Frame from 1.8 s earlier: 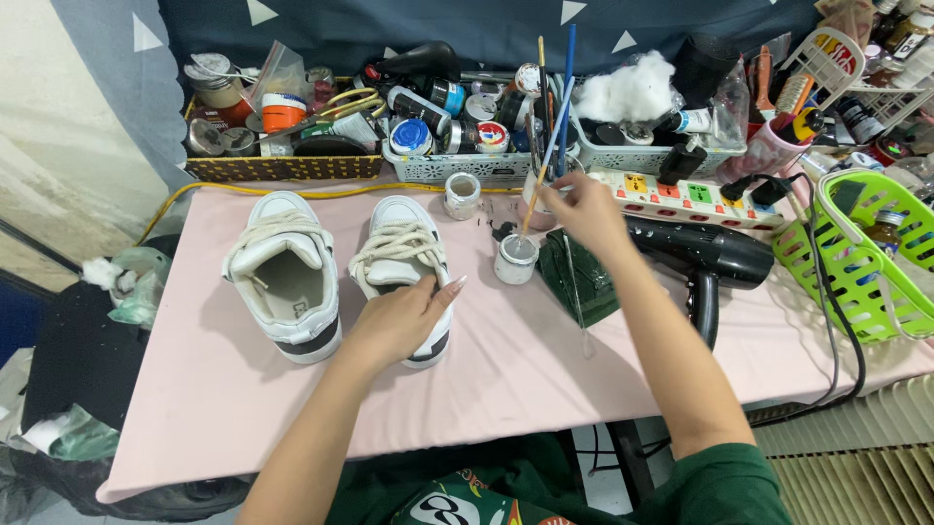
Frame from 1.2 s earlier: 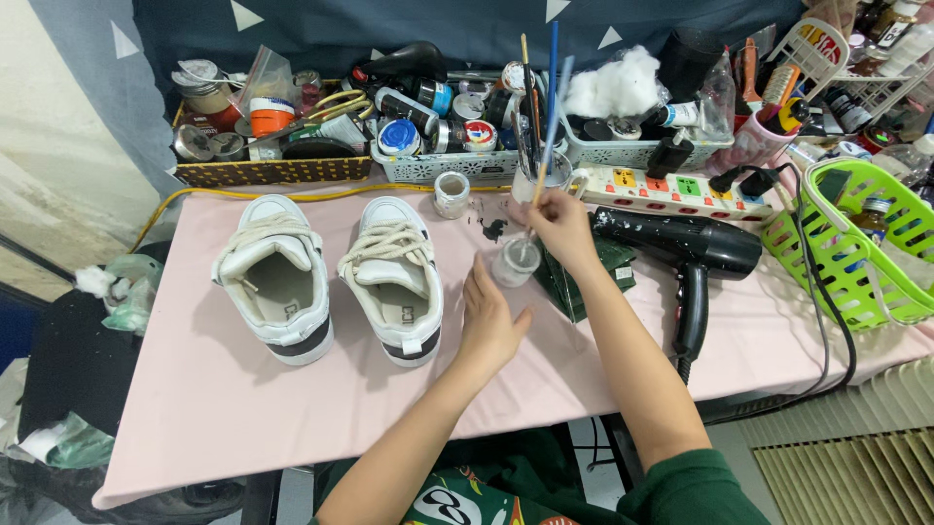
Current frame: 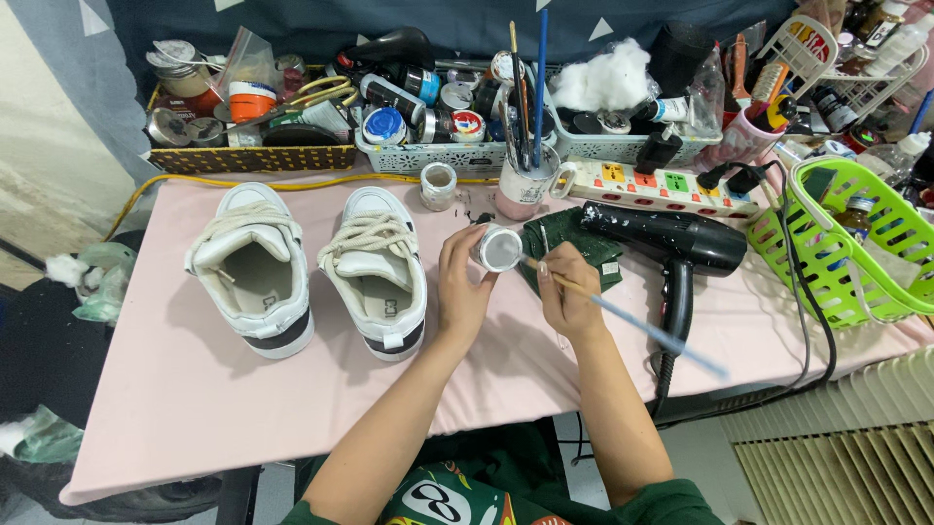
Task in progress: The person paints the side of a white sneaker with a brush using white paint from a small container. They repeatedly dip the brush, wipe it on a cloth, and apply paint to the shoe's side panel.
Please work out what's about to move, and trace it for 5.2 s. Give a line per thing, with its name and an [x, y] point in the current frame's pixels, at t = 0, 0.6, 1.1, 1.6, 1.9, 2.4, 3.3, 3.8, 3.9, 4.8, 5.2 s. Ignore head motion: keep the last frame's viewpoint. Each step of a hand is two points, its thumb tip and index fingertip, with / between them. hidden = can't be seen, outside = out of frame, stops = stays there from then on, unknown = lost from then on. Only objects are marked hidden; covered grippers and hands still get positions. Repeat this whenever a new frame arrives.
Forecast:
wooden paintbrush with light blue end: [601, 303] [601, 302] [587, 311] [632, 253] [633, 258] [640, 252] [626, 262] [624, 260] [636, 259] [635, 269] [636, 257]
left hand: [499, 272]/[483, 231] [492, 269]/[481, 227] [489, 267]/[477, 224] [482, 273]/[476, 229] [479, 274]/[476, 231] [482, 271]/[472, 230] [484, 270]/[478, 233] [484, 268]/[482, 233] [477, 270]/[475, 232] [480, 265]/[460, 227] [477, 266]/[469, 229]
right hand: [535, 266]/[539, 266] [535, 263]/[539, 264] [528, 268]/[537, 267] [589, 236]/[587, 251] [589, 240]/[586, 254] [595, 233]/[593, 249] [563, 246]/[566, 257] [561, 246]/[562, 255] [581, 243]/[579, 253] [568, 247]/[578, 248] [580, 242]/[583, 249]

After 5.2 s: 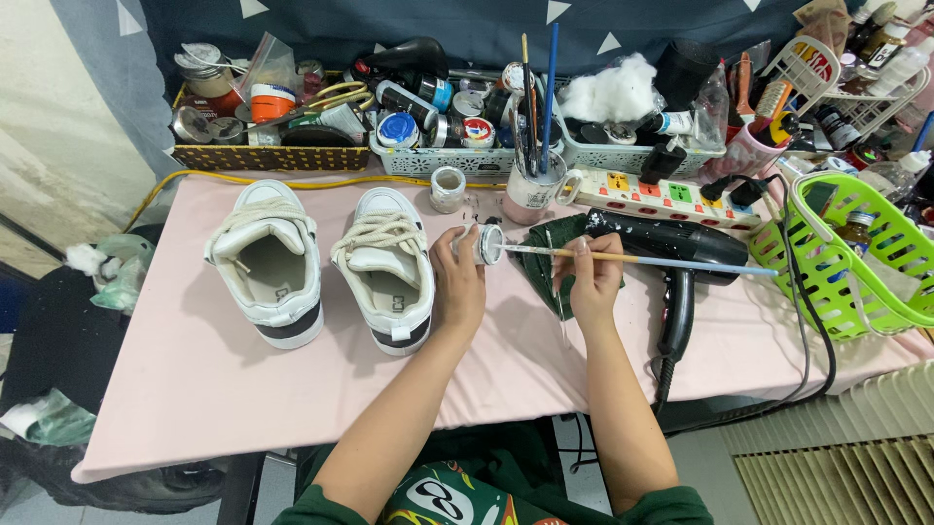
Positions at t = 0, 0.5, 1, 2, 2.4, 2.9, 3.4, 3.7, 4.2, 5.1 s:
wooden paintbrush with light blue end: [635, 260] [632, 269] [626, 265] [642, 276] [630, 261] [631, 260] [630, 249] [639, 250] [680, 299] [637, 369]
left hand: [480, 265]/[474, 228] [484, 267]/[479, 228] [489, 271]/[483, 229] [488, 269]/[473, 230] [486, 272]/[477, 233] [492, 272]/[483, 233] [500, 283]/[449, 231] [485, 302]/[468, 264] [444, 286]/[416, 316] [375, 287]/[380, 265]
right hand: [580, 244]/[583, 251] [567, 252]/[576, 250] [567, 253]/[576, 246] [584, 248]/[593, 252] [580, 245]/[583, 254] [582, 244]/[585, 253] [611, 232]/[601, 241] [618, 232]/[600, 238] [659, 274]/[659, 283] [588, 341]/[592, 334]

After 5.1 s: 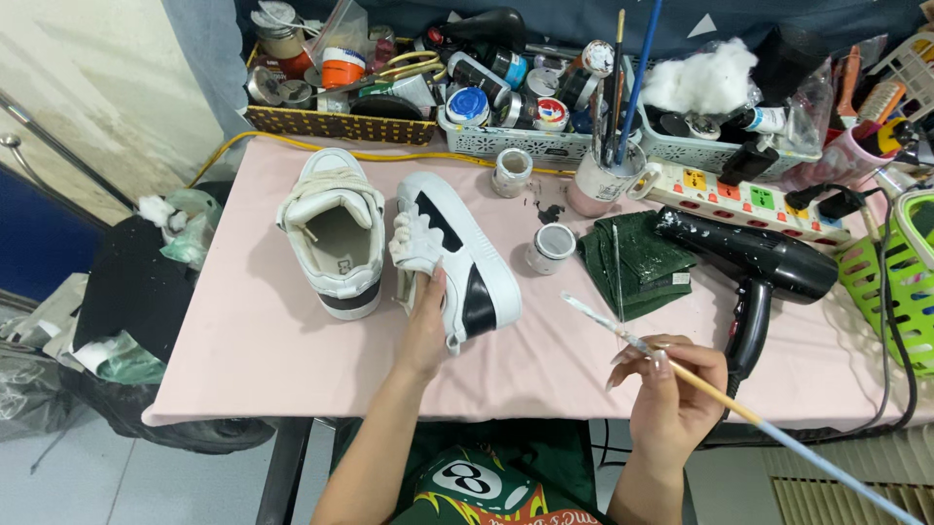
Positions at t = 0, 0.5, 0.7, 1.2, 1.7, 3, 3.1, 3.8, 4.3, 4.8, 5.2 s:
white sneaker with black trim: [455, 255] [450, 227] [459, 224] [465, 219] [467, 219] [461, 225] [461, 226] [466, 204] [479, 202] [454, 195] [448, 190]
wooden paintbrush with light blue end: [715, 394] [684, 411] [673, 425] [664, 422] [667, 422] [652, 419] [646, 416] [721, 389] [726, 273] [673, 265] [641, 275]
left hand: [436, 272]/[438, 247] [464, 323]/[473, 307] [477, 332]/[482, 327] [488, 337]/[490, 332] [489, 337]/[490, 327] [484, 331]/[485, 319] [485, 330]/[487, 317] [479, 307]/[479, 275] [477, 263]/[479, 217] [471, 257]/[470, 216] [465, 252]/[464, 219]
right hand: [662, 356]/[666, 349] [658, 385]/[679, 382] [645, 396]/[671, 390] [635, 390]/[662, 389] [639, 391]/[662, 388] [616, 387]/[639, 386] [604, 382]/[626, 383] [673, 357]/[683, 356] [692, 260]/[689, 272] [628, 244]/[637, 252] [591, 253]/[607, 258]

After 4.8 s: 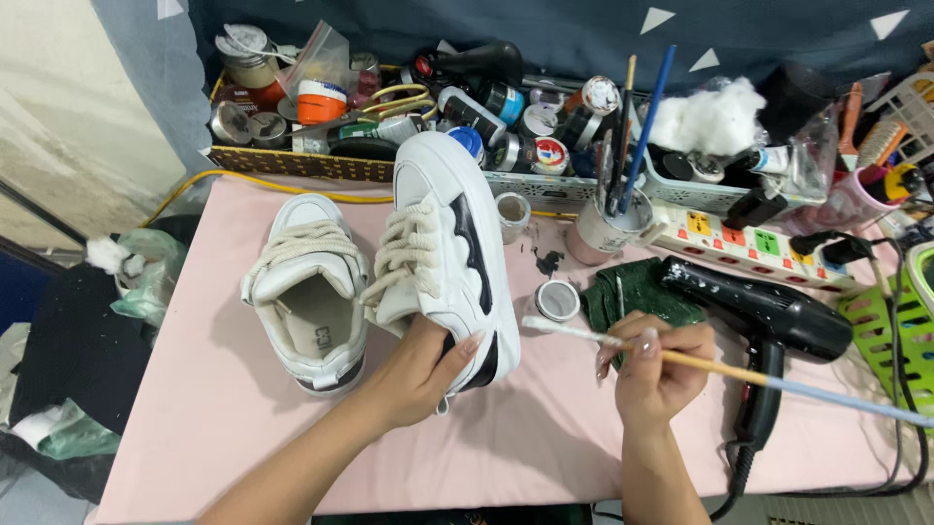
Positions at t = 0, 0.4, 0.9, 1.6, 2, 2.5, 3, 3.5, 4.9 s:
white sneaker with black trim: [448, 262] [439, 252] [436, 244] [436, 246] [436, 245] [436, 246] [436, 246] [435, 246] [458, 259]
wooden paintbrush with light blue end: [708, 365] [669, 370] [654, 371] [639, 386] [640, 388] [641, 390] [639, 388] [639, 389] [690, 433]
left hand: [470, 343]/[467, 289] [462, 334]/[459, 288] [464, 333]/[465, 301] [466, 337]/[464, 303] [466, 336]/[464, 304] [466, 336]/[464, 300] [467, 334]/[464, 305] [464, 333]/[464, 302] [454, 345]/[458, 308]
right hand: [654, 334]/[663, 342] [608, 339]/[626, 343] [592, 337]/[613, 339] [580, 348]/[603, 346] [576, 349]/[598, 349] [578, 351]/[596, 350] [574, 350]/[596, 350] [576, 352]/[599, 352] [612, 382]/[629, 379]

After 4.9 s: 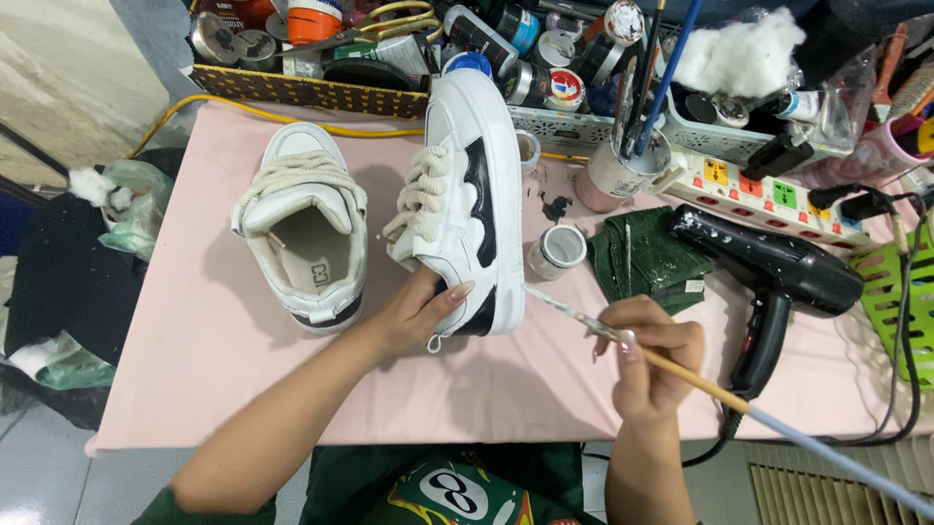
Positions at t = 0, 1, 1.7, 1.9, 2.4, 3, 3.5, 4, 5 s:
white sneaker with black trim: [467, 204] [467, 195] [453, 199] [451, 198] [447, 212] [445, 240] [439, 243] [431, 229] [431, 229]
wooden paintbrush with light blue end: [700, 384] [708, 453] [722, 372] [806, 345] [705, 106] [725, 99] [731, 100] [767, 98] [751, 80]
bunch of dark blue and wooden paintbrushes: [647, 83] [647, 83] [647, 83] [647, 83] [647, 83] [647, 83] [647, 83] [647, 83] [617, 59]
left hand: [460, 292]/[464, 256] [461, 305]/[469, 276] [457, 287]/[460, 243] [455, 281]/[456, 237] [456, 284]/[456, 237] [484, 261]/[473, 238] [513, 290]/[469, 291] [633, 205]/[635, 139] [629, 194]/[639, 115]
right hand: [623, 332]/[642, 330] [599, 375]/[619, 380] [675, 355]/[676, 353] [764, 311]/[755, 315] [659, 140]/[673, 142] [680, 138]/[695, 136] [690, 133]/[690, 130] [698, 131]/[706, 137] [687, 130]/[700, 129]

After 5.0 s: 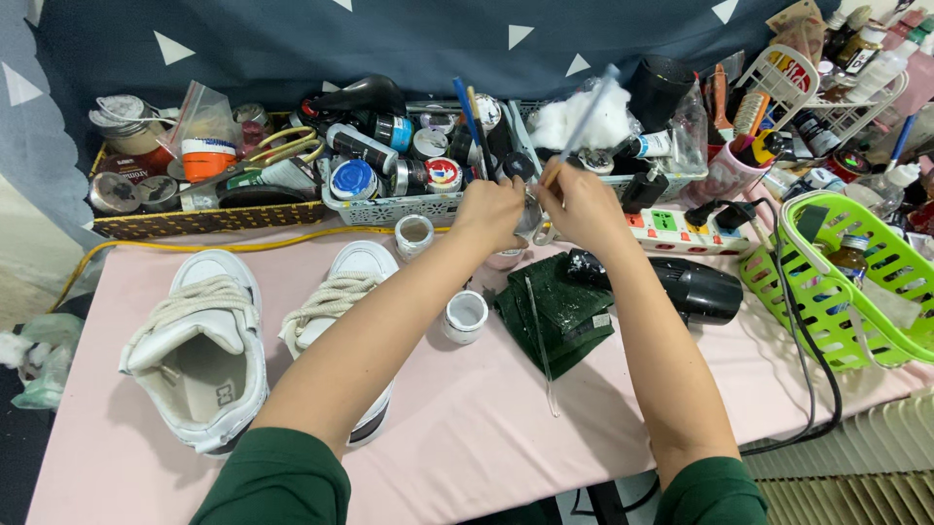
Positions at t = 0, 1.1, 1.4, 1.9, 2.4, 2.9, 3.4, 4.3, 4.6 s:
wooden paintbrush with light blue end: [572, 143] [565, 152] [570, 156] [559, 154] [566, 148] [576, 151] [564, 159] [549, 176] [563, 167]

